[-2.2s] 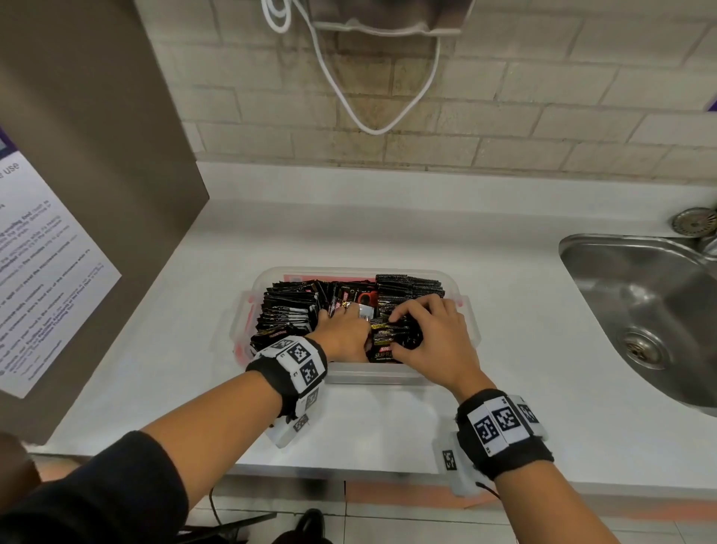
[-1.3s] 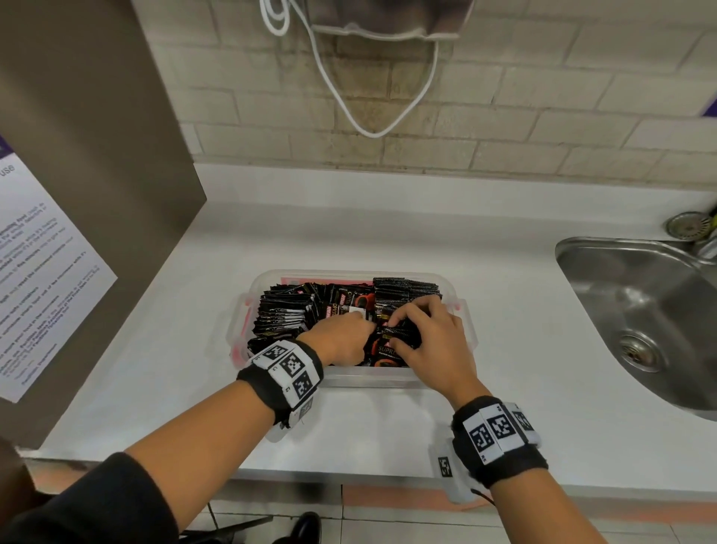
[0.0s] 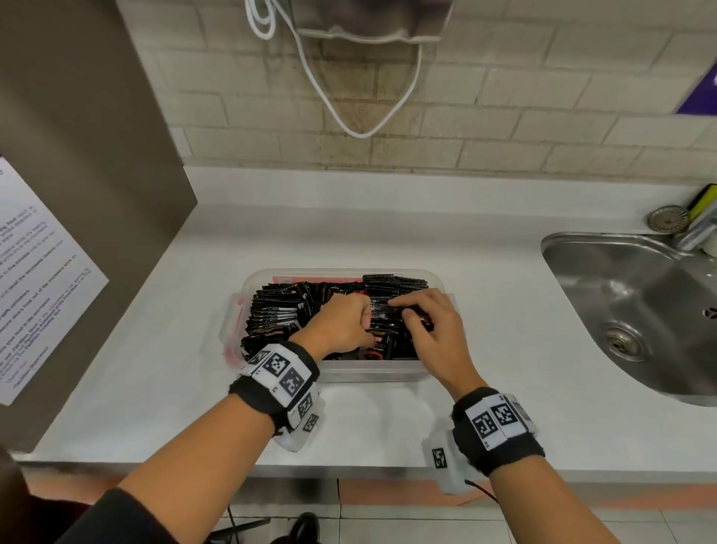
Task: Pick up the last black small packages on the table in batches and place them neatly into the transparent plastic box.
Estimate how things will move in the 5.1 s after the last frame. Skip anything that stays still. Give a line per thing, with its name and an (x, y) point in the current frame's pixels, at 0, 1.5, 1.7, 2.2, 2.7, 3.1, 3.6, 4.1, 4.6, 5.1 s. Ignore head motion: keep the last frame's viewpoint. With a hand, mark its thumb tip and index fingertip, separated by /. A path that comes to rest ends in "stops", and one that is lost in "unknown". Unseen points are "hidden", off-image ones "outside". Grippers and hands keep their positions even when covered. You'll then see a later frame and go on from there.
small stack of black and red sachets: hidden hidden hidden hidden hidden hidden (343, 248) (379, 212) (415, 232) (435, 280)
left hand: (373, 342)/(366, 327) (375, 270)/(370, 286) (373, 269)/(367, 284) (352, 285)/(359, 268) (350, 306)/(345, 290) (335, 287)/(339, 285) (334, 246)/(336, 243) (371, 214)/(376, 209) (401, 235)/(390, 229) (382, 242)/(390, 240)
right hand: (406, 310)/(392, 303) (370, 343)/(383, 284) (373, 340)/(381, 283) (376, 337)/(381, 282) (374, 335)/(381, 282) (373, 336)/(380, 281) (375, 341)/(380, 280) (400, 232)/(415, 186) (406, 261)/(422, 216) (423, 288)/(435, 253)

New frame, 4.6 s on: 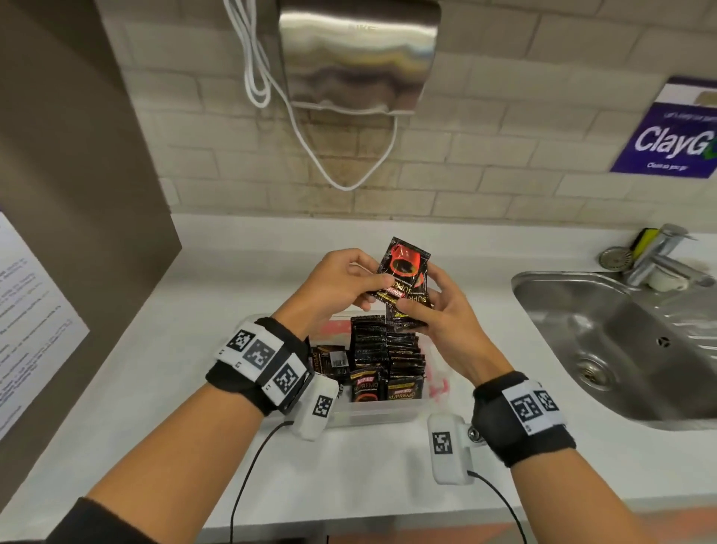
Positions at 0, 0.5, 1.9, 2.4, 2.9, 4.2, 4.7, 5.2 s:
small stack of black and red sachets: (403, 277) (423, 320) (430, 337) (430, 338) (395, 326) stops
left hand: (390, 280)/(379, 274) (373, 286)/(380, 285) (399, 392)/(387, 370) (412, 368)/(399, 361) (388, 320)/(384, 282) (338, 384)/(341, 357) (328, 372)/(348, 349) (314, 396)/(315, 391)
right hand: (397, 305)/(408, 262) (412, 329)/(421, 295) (421, 344)/(433, 315) (422, 347)/(434, 318) (390, 342)/(395, 301) (395, 342)/(398, 314) (392, 343)/(395, 316) (392, 344)/(393, 317)

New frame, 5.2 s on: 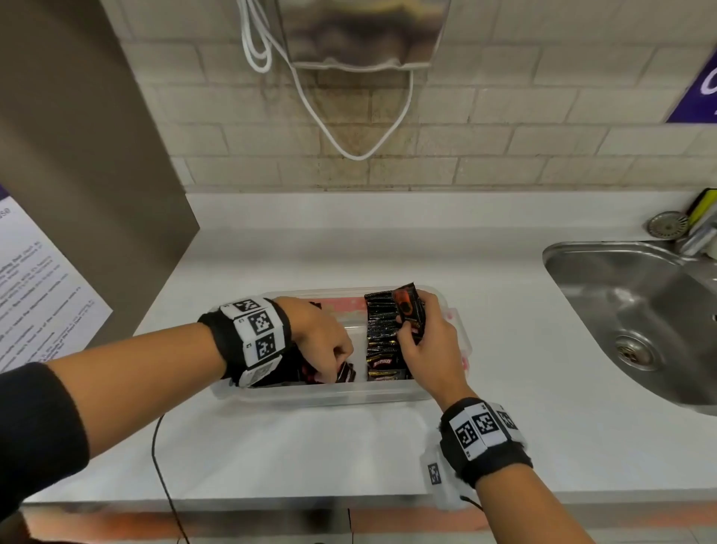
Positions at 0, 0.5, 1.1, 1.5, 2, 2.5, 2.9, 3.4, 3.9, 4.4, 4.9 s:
small stack of black and red sachets: (409, 307) (408, 308) (408, 309) (410, 306) (422, 294) (391, 282) (409, 287) (417, 278) (439, 307) (433, 310) (433, 309)
black and red coffee sachet: hidden hidden hidden hidden hidden hidden (359, 287) (352, 298) (345, 298) (350, 309) (353, 313)
left hand: (326, 376)/(328, 370) (344, 365)/(354, 358) (342, 364)/(342, 366) (353, 365)/(339, 365) (367, 351)/(344, 351) (385, 279)/(384, 254) (356, 288)/(361, 251) (354, 284)/(358, 277) (341, 285)/(338, 285) (343, 294)/(343, 290) (343, 299)/(336, 293)
right hand: (407, 323)/(408, 295) (407, 323)/(410, 295) (406, 323)/(408, 294) (408, 320)/(409, 293) (415, 308)/(422, 283) (377, 296)/(385, 268) (391, 294)/(398, 277) (397, 287)/(410, 271) (430, 314)/(435, 299) (428, 322)/(431, 304) (430, 321)/(432, 304)

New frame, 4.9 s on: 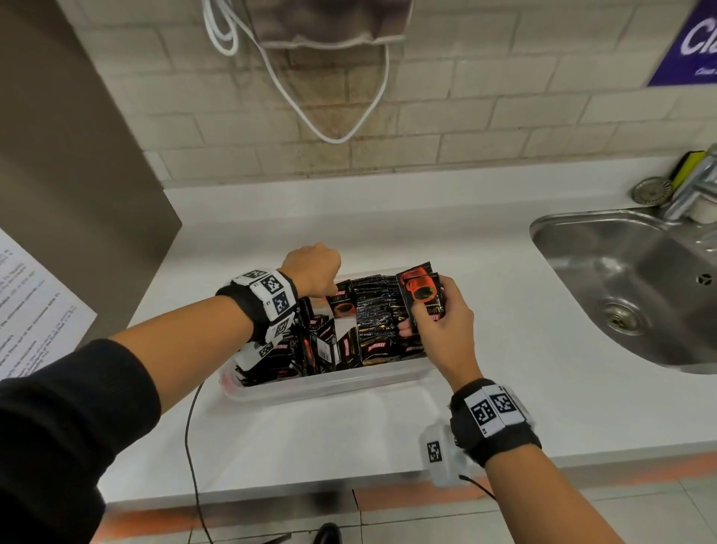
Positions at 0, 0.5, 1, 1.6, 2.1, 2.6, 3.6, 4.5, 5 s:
small stack of black and red sachets: (421, 290) (420, 290) (419, 289) (401, 261) (370, 248) (373, 254) (361, 292) (343, 292) hidden
black and red coffee sachet: hidden hidden hidden (370, 281) (332, 280) (322, 283) (329, 296) hidden hidden
left hand: (331, 286)/(323, 281) (341, 287)/(328, 277) (375, 274)/(370, 268) (371, 275)/(372, 262) (337, 264)/(336, 259) (318, 277)/(308, 272) (324, 302)/(309, 289) (319, 290)/(323, 292) (320, 281)/(325, 288)
right hand: (418, 302)/(420, 285) (417, 303)/(419, 284) (408, 301)/(419, 279) (378, 276)/(396, 253) (358, 270)/(361, 250) (373, 270)/(377, 250) (381, 303)/(374, 273) (351, 292)/(343, 277) (358, 351)/(362, 295)

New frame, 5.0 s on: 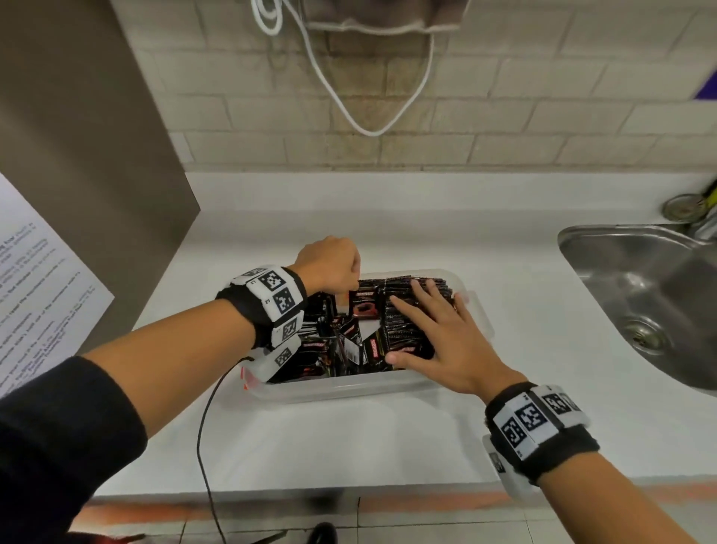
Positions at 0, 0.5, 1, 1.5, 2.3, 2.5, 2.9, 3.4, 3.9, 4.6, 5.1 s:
black and red coffee sachet: hidden hidden hidden hidden hidden hidden hidden hidden (364, 352) (345, 340) (352, 342)
left hand: (349, 278)/(354, 286) (346, 281)/(345, 284) (368, 285)/(357, 272) (379, 349)/(376, 331) (380, 361)/(379, 340) (384, 353)/(382, 345) (382, 358)/(375, 345) (379, 367)/(387, 350) (353, 364)/(380, 363) (346, 367)/(361, 355) (362, 369)/(356, 356)
right hand: (390, 355)/(393, 295) (393, 342)/(394, 290) (390, 340)/(392, 293) (403, 321)/(395, 294) (401, 324)/(387, 300) (401, 321)/(383, 302) (401, 326)/(395, 317) (403, 323)/(400, 313) (399, 328)/(391, 311) (343, 354)/(353, 352) (364, 357)/(353, 339)

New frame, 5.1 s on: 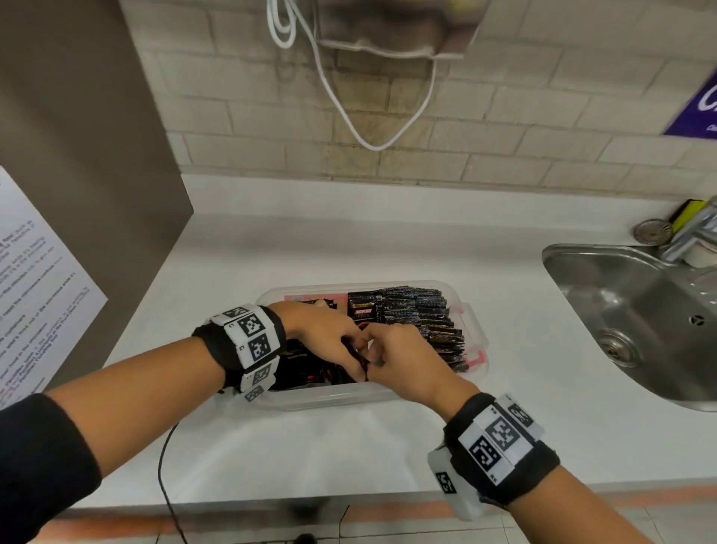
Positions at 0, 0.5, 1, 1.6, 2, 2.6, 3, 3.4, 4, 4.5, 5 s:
black and red coffee sachet: (355, 350) (383, 330) (386, 320) (375, 278) (366, 312) (368, 325) hidden hidden hidden hidden hidden
black and red coffee sachet: hidden hidden hidden (374, 374) (374, 374) (374, 374) (380, 370) (380, 339) (390, 315) (372, 296) (368, 327)
left hand: (366, 378)/(358, 364) (373, 376)/(347, 380) (376, 366)/(360, 370) (368, 277)/(367, 275) (365, 304)/(366, 295) (381, 306)/(371, 288) (374, 374)/(383, 366) (375, 327)/(379, 330) (396, 286)/(405, 278) (361, 284)/(370, 280) (354, 308)/(358, 309)
right hand: (368, 366)/(356, 348) (394, 314)/(387, 315) (403, 317)/(399, 312) (419, 319)/(407, 287) (399, 338)/(402, 294) (396, 344)/(397, 302) (399, 355)/(390, 310) (405, 350)/(395, 303) (415, 313)/(401, 291) (408, 328)/(412, 284) (393, 360)/(397, 295)

